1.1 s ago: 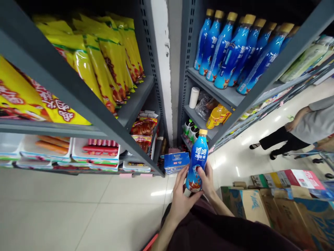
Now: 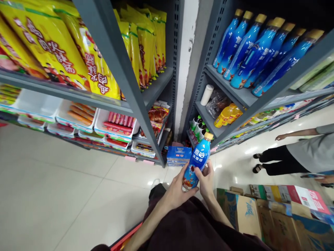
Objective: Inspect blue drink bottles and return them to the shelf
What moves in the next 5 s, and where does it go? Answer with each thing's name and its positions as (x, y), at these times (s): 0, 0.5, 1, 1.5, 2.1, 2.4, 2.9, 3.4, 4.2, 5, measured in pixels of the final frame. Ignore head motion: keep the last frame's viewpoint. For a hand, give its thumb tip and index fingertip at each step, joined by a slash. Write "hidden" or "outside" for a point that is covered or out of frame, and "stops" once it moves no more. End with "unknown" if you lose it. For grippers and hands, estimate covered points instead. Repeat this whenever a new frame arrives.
blue drink bottle with gold cap: (197, 163) (164, 164) (136, 169) (126, 186) (122, 187) (119, 192) (119, 188) (117, 192) (125, 200) (114, 205)
left hand: (195, 189)/(188, 162) (149, 191)/(157, 159) (120, 197)/(130, 165) (101, 202)/(128, 190) (113, 179)/(112, 203) (109, 182)/(98, 211) (107, 181)/(98, 215) (100, 187)/(96, 220) (113, 215)/(117, 193) (101, 214)/(92, 233)
right hand: (195, 166)/(200, 164) (173, 164)/(164, 157) (141, 170)/(138, 160) (144, 181)/(141, 166) (156, 174)/(145, 162) (153, 180)/(144, 163) (151, 173)/(145, 158) (151, 175)/(144, 161) (152, 188)/(150, 174) (140, 185)/(142, 172)

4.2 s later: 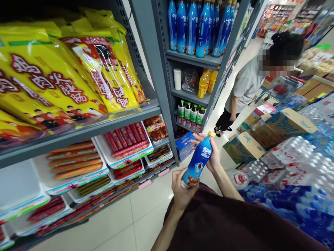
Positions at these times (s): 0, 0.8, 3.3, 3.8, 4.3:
blue drink bottle with gold cap: (198, 161) (196, 167) (206, 188) outside outside
left hand: (196, 180)/(187, 168) (189, 186)/(198, 190) unknown
right hand: (210, 137)/(201, 134) (202, 142)/(195, 138) (202, 189)/(205, 180) outside/(219, 246) outside

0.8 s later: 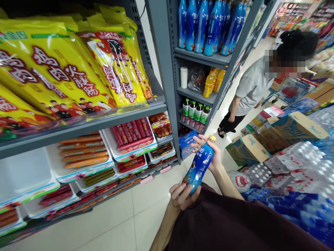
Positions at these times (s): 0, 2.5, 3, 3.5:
blue drink bottle with gold cap: (199, 166) (208, 187) outside outside
right hand: (206, 141)/(200, 136) (204, 188)/(208, 179) outside/(219, 246) outside

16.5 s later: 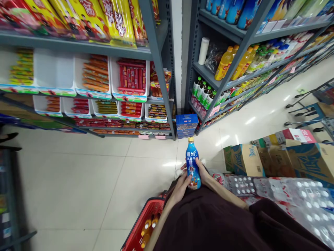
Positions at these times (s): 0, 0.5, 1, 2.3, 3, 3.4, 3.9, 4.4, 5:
blue drink bottle with gold cap: (193, 165) (189, 168) (190, 164) (265, 130) (287, 100) (298, 96) (330, 89) outside outside
left hand: (191, 174)/(194, 168) (190, 175)/(192, 171) (193, 171)/(191, 172) (266, 135)/(260, 136) (286, 101)/(280, 106) (294, 94)/(290, 99) (322, 89)/(319, 91) outside outside
right hand: (195, 158)/(186, 162) (188, 166)/(182, 164) (190, 157)/(188, 152) (276, 122)/(268, 123) (302, 96)/(296, 98) (313, 96)/(307, 97) outside outside outside

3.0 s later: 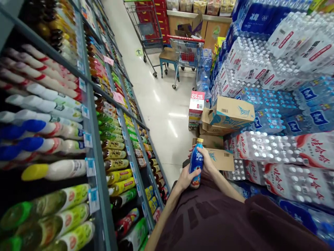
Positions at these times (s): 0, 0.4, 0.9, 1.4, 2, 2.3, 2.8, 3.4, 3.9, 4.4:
blue drink bottle with gold cap: (196, 165) (180, 122) (175, 78) (170, 57) (185, 55) (195, 57) (209, 44) (206, 43) (211, 45) (211, 46)
left hand: (200, 169)/(199, 167) (181, 133)/(180, 128) (174, 87)/(172, 85) (164, 63)/(168, 64) (175, 62)/(179, 61) (185, 62)/(190, 62) (199, 46)/(203, 49) (196, 45)/(202, 48) (204, 48)/(211, 47) (207, 44)/(203, 54)
right hand: (197, 147)/(195, 147) (184, 106)/(183, 111) (182, 64)/(180, 67) (183, 48)/(178, 50) (196, 46)/(193, 49) (209, 49)/(205, 51) (222, 40)/(219, 42) (219, 40)/(216, 41) (223, 43)/(222, 45) (225, 45)/(223, 46)

